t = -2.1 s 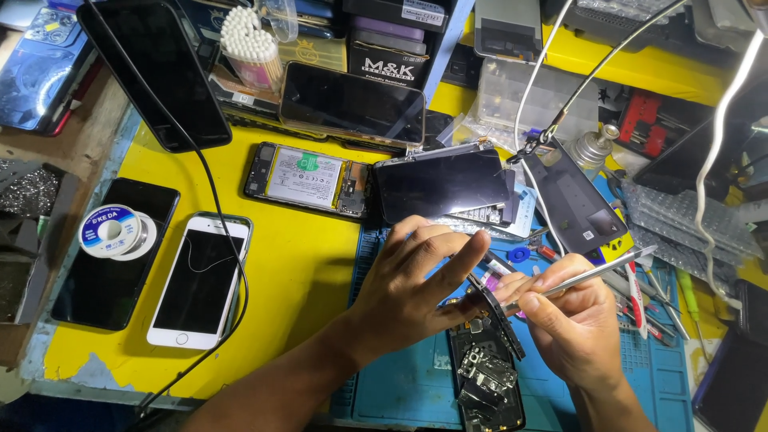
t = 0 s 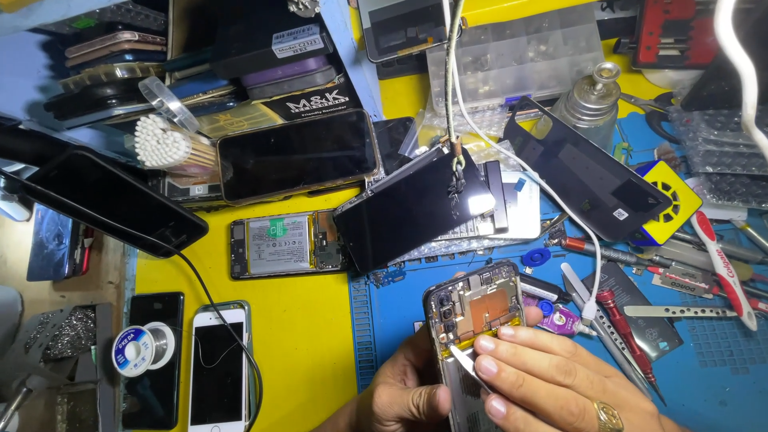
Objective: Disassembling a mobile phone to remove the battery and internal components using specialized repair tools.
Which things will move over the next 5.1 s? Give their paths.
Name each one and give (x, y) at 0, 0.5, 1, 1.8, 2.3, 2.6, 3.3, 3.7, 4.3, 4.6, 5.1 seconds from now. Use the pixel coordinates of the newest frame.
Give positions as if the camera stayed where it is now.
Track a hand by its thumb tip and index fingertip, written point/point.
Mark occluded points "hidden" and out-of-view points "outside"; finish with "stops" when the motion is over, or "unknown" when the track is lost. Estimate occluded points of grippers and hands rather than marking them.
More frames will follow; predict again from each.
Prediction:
opened phone with exposed battery: hidden hidden (484, 352) (439, 327) (398, 302) (469, 322) (492, 360) (491, 361) (482, 374) (478, 371) (479, 366)
slim metal blade tool: (468, 364) (471, 365) (483, 384) (537, 255) (500, 275) (496, 273) (486, 269) stops
right hand: (494, 423)/(475, 386) (496, 425)/(477, 377) (511, 430)/(498, 378) (534, 272)/(546, 259) (525, 275)/(528, 272) (500, 322)/(495, 270) (507, 361)/(500, 328) (505, 365)/(500, 333) (497, 338)/(472, 295) (492, 342)/(462, 295) (489, 345)/(462, 303)

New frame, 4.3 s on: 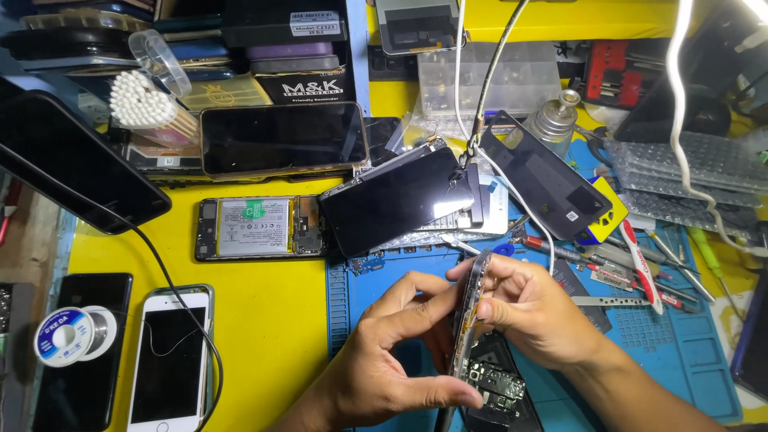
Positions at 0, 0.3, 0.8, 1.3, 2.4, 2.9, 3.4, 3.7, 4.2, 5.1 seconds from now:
opened phone with exposed battery: (466, 336) (462, 333) (463, 328) (463, 312) (462, 331) stops
left hand: (472, 399)/(470, 284) (466, 412)/(467, 281) (469, 409)/(460, 279) (442, 307)/(421, 282) (413, 302)/(422, 291) (414, 305)/(420, 293) (414, 306)/(420, 296) (413, 308)/(421, 298) (422, 310)/(428, 300) (441, 338)/(450, 309)
right hand: (476, 308)/(449, 275) (473, 309)/(441, 275) (471, 311)/(441, 282) (476, 326)/(488, 288) (483, 324)/(475, 284) (479, 320)/(469, 290) (477, 317)/(465, 287) (477, 317)/(467, 290) (480, 320)/(470, 281) (482, 317)/(472, 288)

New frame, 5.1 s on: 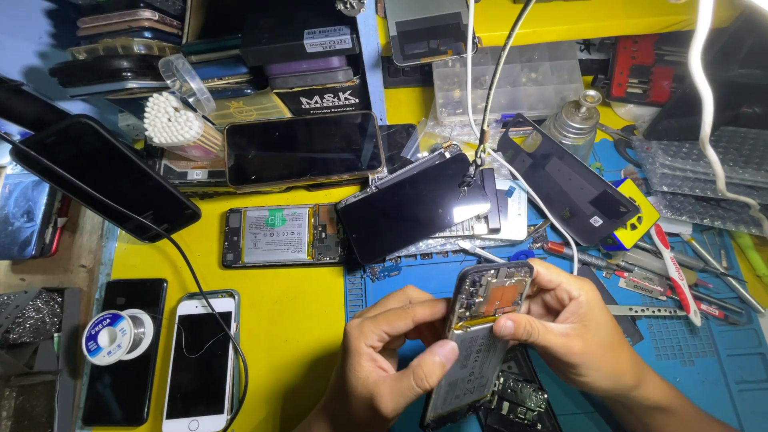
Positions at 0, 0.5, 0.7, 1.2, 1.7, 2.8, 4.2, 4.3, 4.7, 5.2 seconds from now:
opened phone with exposed battery: (476, 342) (480, 344) (478, 343) (480, 345) (479, 342) (487, 328) (483, 326) (481, 325) (471, 293) (408, 335)
left hand: (452, 348)/(462, 318) (483, 403)/(473, 317) (480, 406)/(473, 317) (480, 409)/(469, 317) (477, 408)/(466, 319) (461, 348)/(470, 333) (453, 332)/(462, 325) (454, 330)/(459, 326) (447, 306)/(456, 292) (383, 326)/(382, 280)
right hand: (498, 326)/(489, 295) (484, 319)/(456, 280) (482, 324)/(451, 283) (484, 325)/(447, 285) (482, 324)/(450, 286) (498, 325)/(495, 292) (489, 339)/(490, 307) (489, 337)/(490, 307) (508, 298)/(515, 266) (508, 323)/(508, 313)

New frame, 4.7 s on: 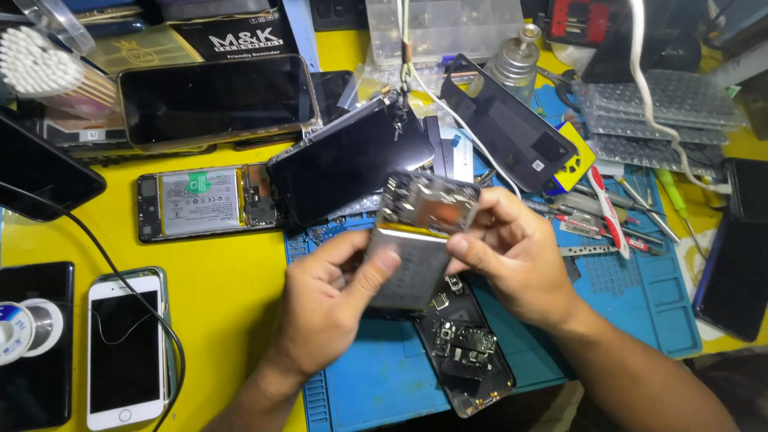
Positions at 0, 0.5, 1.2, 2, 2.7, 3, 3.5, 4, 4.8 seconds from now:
opened phone with exposed battery: (414, 244) (352, 293) (365, 369) (409, 379) (411, 365) (412, 363) (400, 364) (397, 358) (391, 362)
black motherboard cover plate: (464, 350) (464, 350) (464, 350) (464, 350) (494, 330) (492, 331) (398, 324) (411, 277) (374, 323)
flux syringe with green label: (446, 227) (446, 227) (446, 227) (468, 219) stops
dark phone back housing with orange flex cable: (461, 342) (461, 342) (461, 342) (491, 322) (418, 284) stops
left hand: (389, 259)/(399, 244) (326, 288)/(324, 241) (352, 391)/(354, 361) (389, 392)/(374, 346) (385, 376)/(361, 312) (380, 380)/(364, 321) (358, 289)/(368, 282) (365, 307)/(374, 296) (361, 316)/(362, 310)
right hand: (452, 247)/(459, 214) (455, 273)/(456, 264) (468, 292)/(490, 293) (489, 266)/(507, 266) (518, 350)/(496, 307) (519, 348)/(502, 314) (434, 335)/(413, 314) (451, 295)/(428, 267) (415, 333)/(389, 317)

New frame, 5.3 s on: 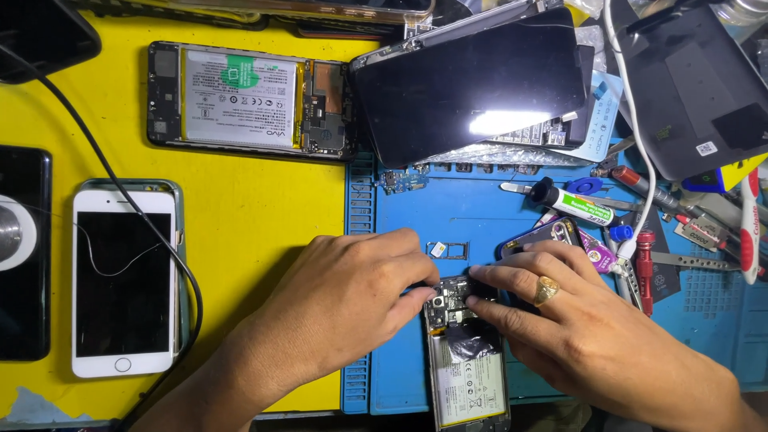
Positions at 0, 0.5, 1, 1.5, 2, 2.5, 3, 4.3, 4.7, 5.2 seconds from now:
red precision screwdriver: (646, 271) (649, 274) (694, 253) (559, 301) (553, 294) (540, 303) (544, 292) (529, 295) (536, 288) (506, 299)
left hand: (432, 296)/(425, 288) (451, 319)/(460, 297) (454, 324)/(467, 280) (462, 313)/(471, 295) (461, 310)/(472, 296) (460, 308)/(472, 295) (432, 295)/(457, 283) (429, 295)/(450, 286) stops
right hand: (502, 330)/(466, 302) (660, 252)/(665, 246) (689, 268)/(707, 254) (581, 322)/(624, 288) (585, 310)/(607, 279) (569, 316)/(569, 303) (567, 311)/(582, 285) (535, 307)/(564, 291) (554, 301)/(573, 277) (513, 314)/(536, 282)

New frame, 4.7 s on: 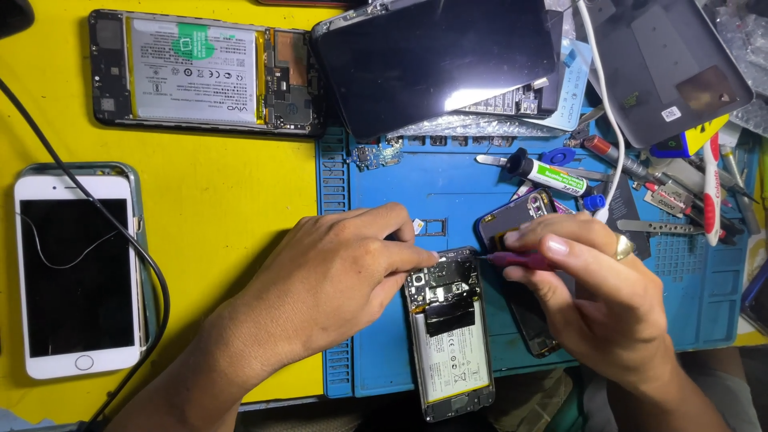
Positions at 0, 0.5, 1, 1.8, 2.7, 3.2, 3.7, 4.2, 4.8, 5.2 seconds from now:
black motherboard cover plate: (444, 290) (441, 293) (439, 292) (438, 293) (433, 291) (432, 292) (432, 294) stops
red precision screwdriver: (516, 260) (485, 272) (471, 277) (456, 274) (459, 272) (449, 274) (434, 284) (436, 291) (421, 276) (427, 287)
left hand: (409, 274)/(433, 268) (408, 269)/(432, 263) (398, 258)/(417, 262) (403, 268)/(405, 269) (399, 267)/(406, 266) (401, 267)/(406, 266) (400, 268)/(403, 269) (398, 270)/(401, 270) (393, 270)/(397, 271) (396, 269)/(394, 270)
right hand: (534, 271)/(551, 244) (494, 285)/(515, 249) (497, 291)/(495, 274) (486, 292)/(477, 271) (470, 289)/(483, 255) (460, 286)/(467, 267) (457, 289)/(455, 276) (441, 293)/(443, 284) (440, 299)/(436, 269) (447, 290)/(431, 277)

